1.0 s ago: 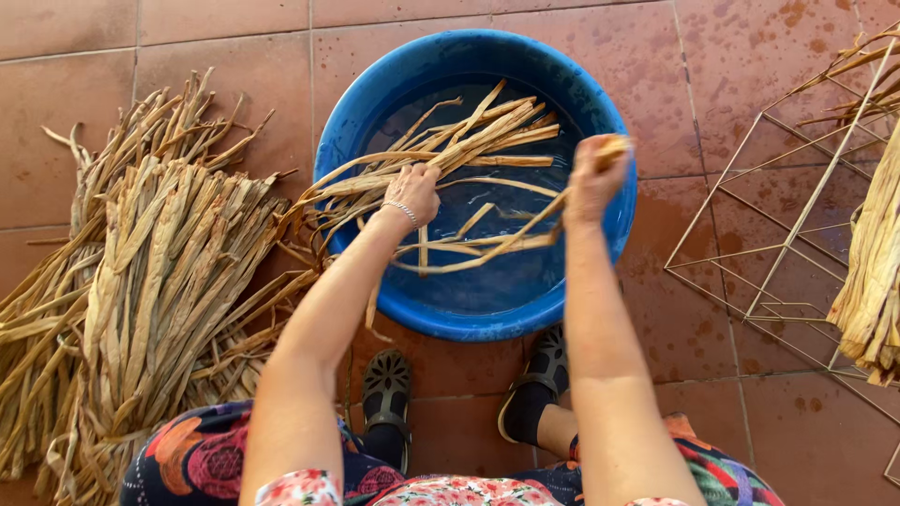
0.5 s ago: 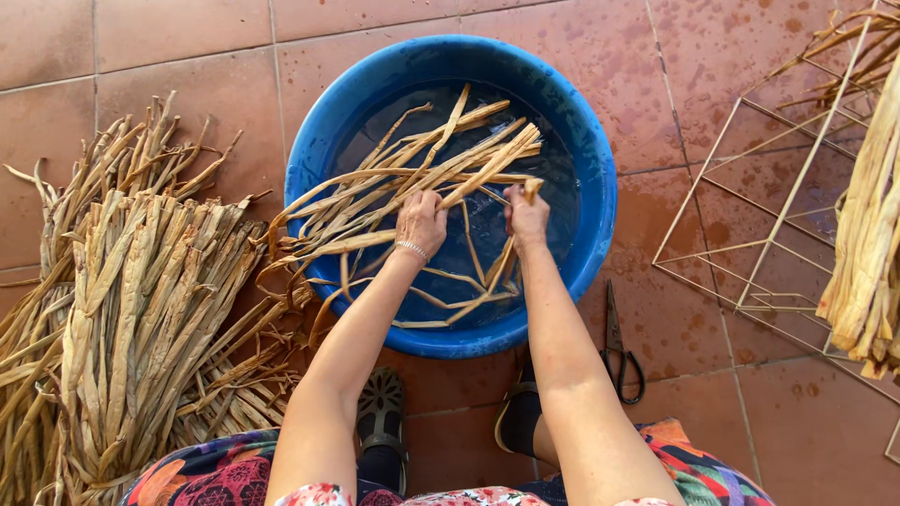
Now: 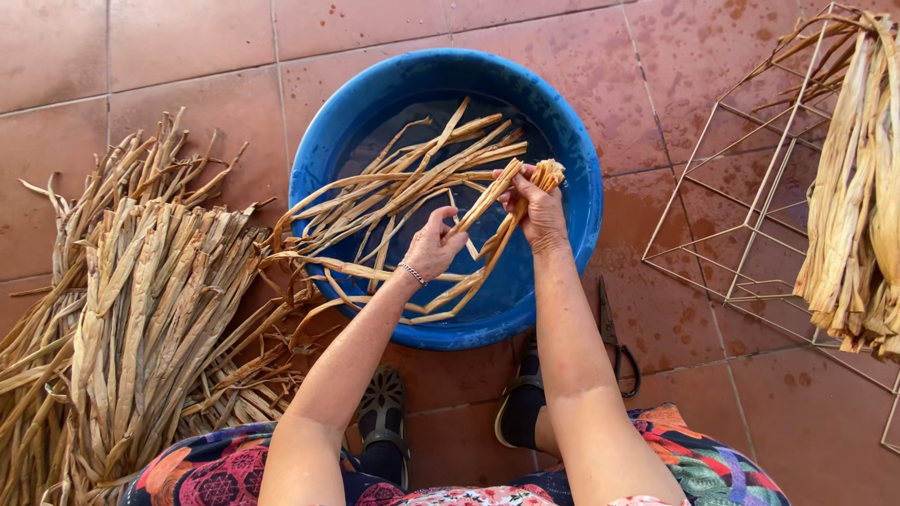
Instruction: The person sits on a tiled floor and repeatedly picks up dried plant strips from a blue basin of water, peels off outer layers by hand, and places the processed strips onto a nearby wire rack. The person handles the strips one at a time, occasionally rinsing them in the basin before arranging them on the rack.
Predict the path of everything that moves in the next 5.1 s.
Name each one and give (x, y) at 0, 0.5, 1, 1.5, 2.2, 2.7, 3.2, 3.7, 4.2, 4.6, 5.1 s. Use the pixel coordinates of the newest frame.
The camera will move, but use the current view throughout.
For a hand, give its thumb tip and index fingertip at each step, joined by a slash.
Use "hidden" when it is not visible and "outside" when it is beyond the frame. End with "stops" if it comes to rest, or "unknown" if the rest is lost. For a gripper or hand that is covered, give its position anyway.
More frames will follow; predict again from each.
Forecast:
bunch of tan dried plant strips: (509, 204) (444, 199) (444, 211) (426, 212) (450, 224) (444, 228) (458, 198) (482, 202) (449, 213) stops
left hand: (456, 236)/(450, 218) (406, 196)/(413, 186) (412, 219)/(410, 226) (394, 197)/(390, 190) (436, 229)/(440, 207) (431, 228)/(428, 223) (421, 211)/(424, 197) (447, 232)/(453, 243) (426, 233)/(430, 204) (400, 224)/(397, 201) (423, 231)/(423, 234)
right hand: (519, 170)/(518, 160) (475, 204)/(462, 181) (467, 203)/(463, 200) (440, 222)/(439, 222) (452, 226)/(450, 223) (441, 231)/(438, 229) (452, 205)/(456, 179) (493, 177)/(485, 180) (441, 219)/(430, 199) (454, 218)/(452, 215) (456, 213)/(456, 208)

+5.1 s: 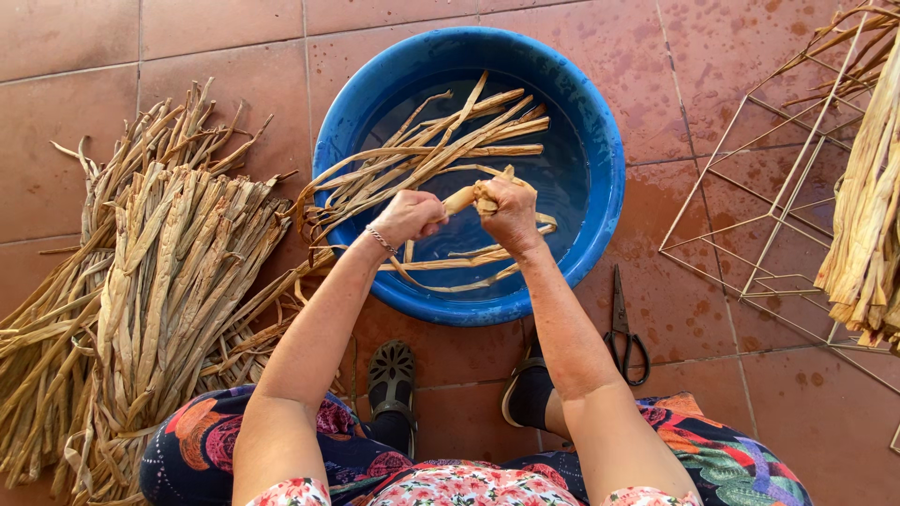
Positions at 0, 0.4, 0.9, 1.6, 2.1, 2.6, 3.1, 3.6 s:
left hand: (441, 212)/(441, 216) (432, 186)/(428, 180) (462, 209)/(460, 186) (449, 197)/(445, 194) (421, 193)/(421, 187) (427, 205)/(427, 209) (431, 187)/(429, 181) (457, 202)/(452, 190)
right hand: (476, 195)/(476, 189) (466, 195)/(473, 195) (471, 197)/(471, 192) (461, 200)/(457, 200) (486, 190)/(483, 169) (478, 191)/(481, 189) (468, 197)/(474, 193) (466, 196)/(469, 195)

